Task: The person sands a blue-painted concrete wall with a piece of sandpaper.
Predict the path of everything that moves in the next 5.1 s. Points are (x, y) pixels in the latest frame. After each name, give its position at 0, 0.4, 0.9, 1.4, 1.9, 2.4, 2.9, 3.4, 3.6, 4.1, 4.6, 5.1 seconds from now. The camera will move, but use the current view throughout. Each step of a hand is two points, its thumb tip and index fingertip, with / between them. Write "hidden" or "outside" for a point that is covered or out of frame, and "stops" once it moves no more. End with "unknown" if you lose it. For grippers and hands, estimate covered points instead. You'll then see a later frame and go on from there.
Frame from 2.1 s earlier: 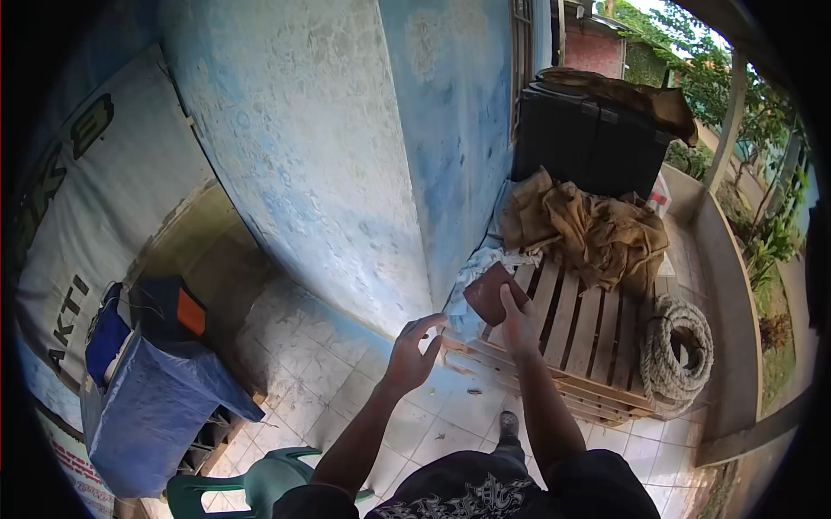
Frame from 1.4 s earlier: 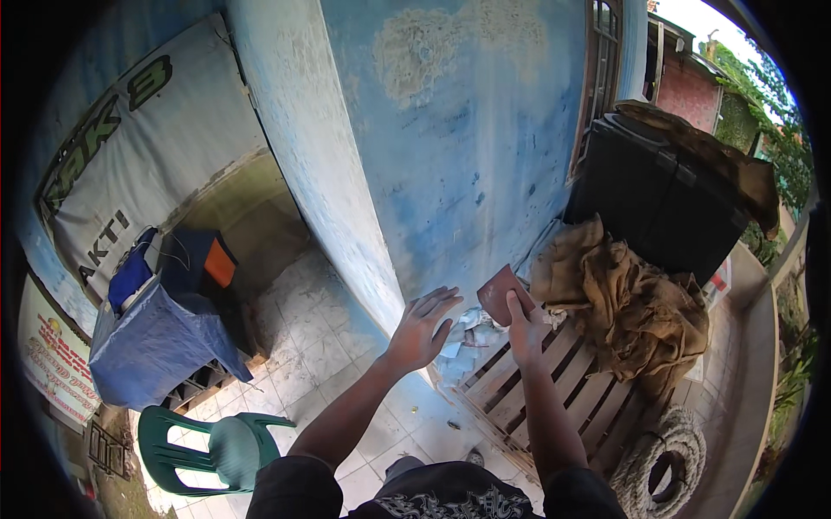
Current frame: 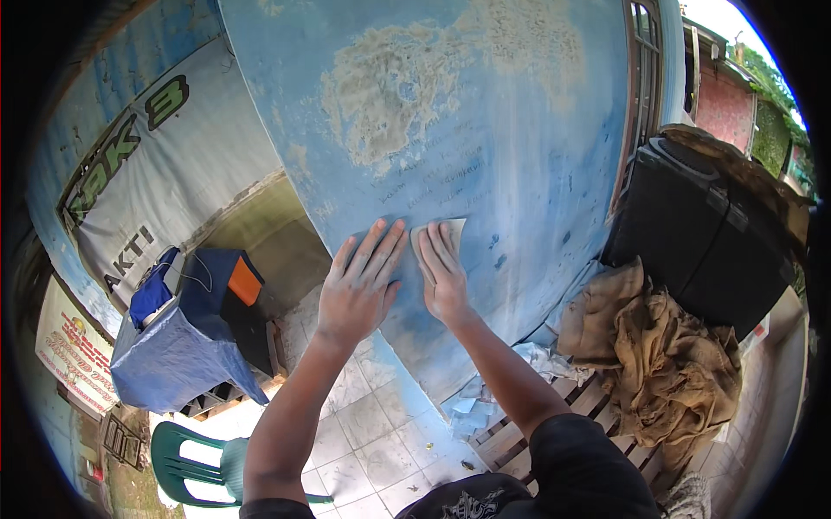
square sheet of sandpaper: (438, 243) (437, 251) (461, 229) (489, 207) (479, 196) (430, 244) (461, 213) (488, 196) (485, 196) (465, 205) (491, 201) (489, 197)
right hand: (437, 250)/(437, 223) (439, 263)/(432, 239) (460, 239)/(456, 213) (464, 230)/(466, 203) (463, 219)/(477, 192) (439, 254)/(431, 230) (461, 232)/(461, 206) (462, 227)/(466, 199) (471, 221)/(473, 196) (470, 221)/(475, 197) (470, 225)/(476, 201) (481, 222)/(487, 199)

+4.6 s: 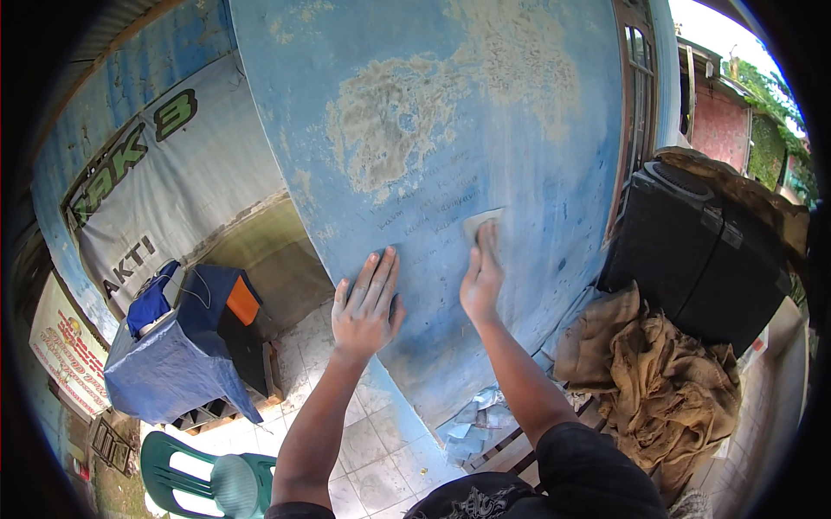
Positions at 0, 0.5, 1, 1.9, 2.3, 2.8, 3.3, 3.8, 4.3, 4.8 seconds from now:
square sheet of sandpaper: (484, 228) (482, 225) (444, 260) (434, 236) (451, 176) (422, 200) (431, 242) (465, 215) (508, 194) (505, 194)
left hand: (391, 297)/(392, 258) (393, 296)/(394, 258) (392, 297)/(393, 260) (386, 300)/(393, 266) (382, 299)/(390, 259) (364, 235)/(380, 186) (370, 236)/(385, 192) (375, 241)/(393, 196) (378, 247)/(394, 199) (381, 245)/(397, 201)
right hand: (463, 253)/(470, 229) (474, 249)/(480, 227) (456, 269)/(451, 246) (427, 253)/(433, 224) (445, 194)/(453, 164) (425, 215)/(431, 181) (426, 255)/(428, 223) (457, 233)/(464, 205) (491, 204)/(497, 185) (476, 210)/(487, 188)

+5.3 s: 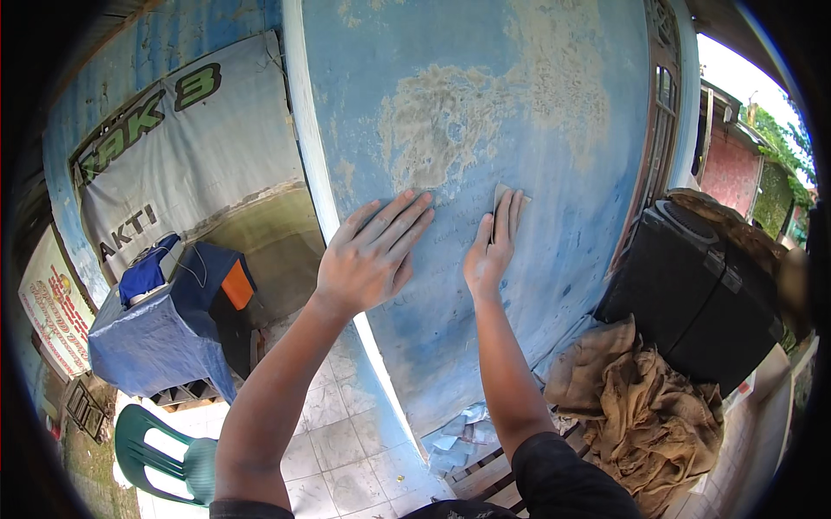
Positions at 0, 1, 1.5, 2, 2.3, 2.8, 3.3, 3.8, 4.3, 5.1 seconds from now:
square sheet of sandpaper: (510, 204) (482, 237) (451, 255) (491, 234) (446, 254) (504, 230) (528, 225) (495, 234) (509, 222) (515, 233)
left hand: (404, 250)/(430, 210) (398, 256)/(424, 217) (395, 256)/(423, 220) (395, 256)/(423, 223) (393, 257)/(422, 226) stops
right hand: (490, 216)/(505, 196) (480, 253)/(489, 231) (452, 267)/(454, 241) (485, 250)/(494, 226) (459, 264)/(464, 239) (493, 246)/(500, 225) (501, 244)/(512, 221) (475, 252)/(490, 230) (487, 235)/(505, 216) (484, 249)/(497, 226)

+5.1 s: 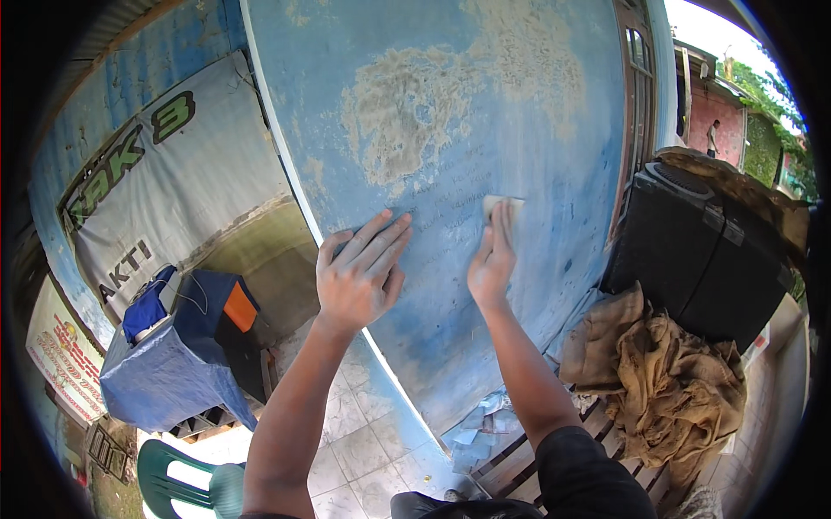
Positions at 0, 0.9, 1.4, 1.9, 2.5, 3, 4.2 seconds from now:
square sheet of sandpaper: (503, 213) (523, 195) (483, 202) (442, 240) (519, 199) (453, 231) (511, 204)
left hand: (385, 256)/(407, 235) (387, 262)/(409, 232) (380, 267)/(403, 235) (376, 269)/(399, 237) (387, 279)/(406, 244) (385, 282)/(403, 245) (390, 288)/(405, 255)
right hand: (473, 234)/(483, 209) (487, 217)/(499, 193) (462, 227)/(469, 198) (449, 251)/(450, 224) (487, 220)/(498, 199) (454, 248)/(462, 221) (498, 218)/(508, 195)

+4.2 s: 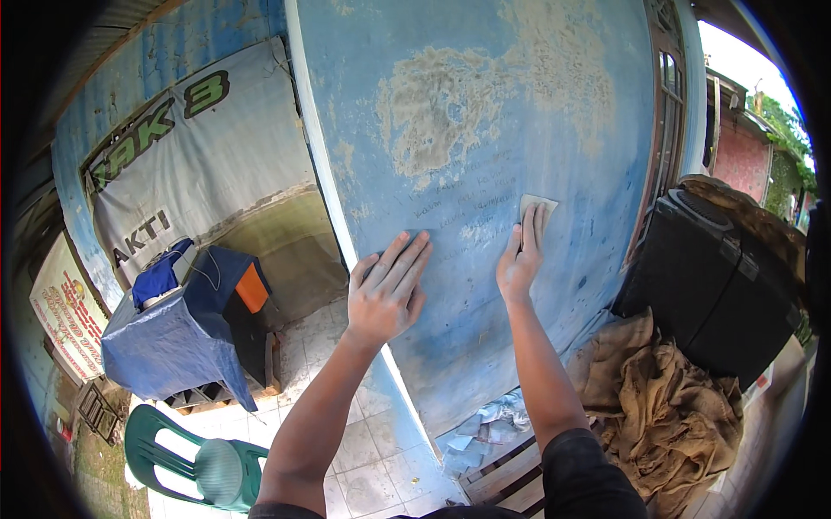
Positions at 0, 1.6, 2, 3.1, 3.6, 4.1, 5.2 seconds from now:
square sheet of sandpaper: (536, 213) (529, 226) (525, 219) (498, 273) (480, 297) (432, 237) (428, 221)
left hand: (407, 281)/(426, 249) (412, 288)/(431, 253) (412, 287)/(431, 254) (465, 331)/(457, 291) (491, 326)/(493, 314) (434, 264)/(460, 226) (423, 257)/(449, 229)
right hand: (522, 225)/(534, 203) (507, 246)/(509, 223) (506, 235)/(510, 213) (523, 278)/(512, 264) (505, 317)/(501, 307) (473, 295)/(492, 276) (473, 304)/(490, 281)

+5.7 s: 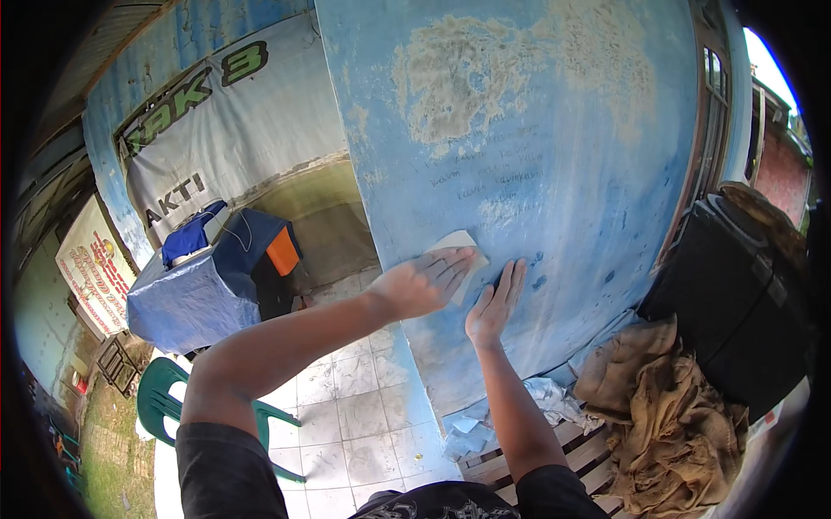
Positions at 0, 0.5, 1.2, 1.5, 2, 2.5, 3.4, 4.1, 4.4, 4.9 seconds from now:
square sheet of sandpaper: (456, 265) (442, 178) (424, 175) (442, 204) (408, 164) (465, 244) (460, 235) (494, 165) (540, 132) (455, 170)
left hand: (438, 261)/(463, 236) (435, 212)/(462, 183) (427, 217)/(448, 182) (429, 219)/(453, 187) (413, 204)/(433, 166) (444, 238)/(478, 220) (436, 260)/(450, 253) (413, 197)/(419, 139) (415, 200)/(417, 137) (414, 200)/(407, 132)

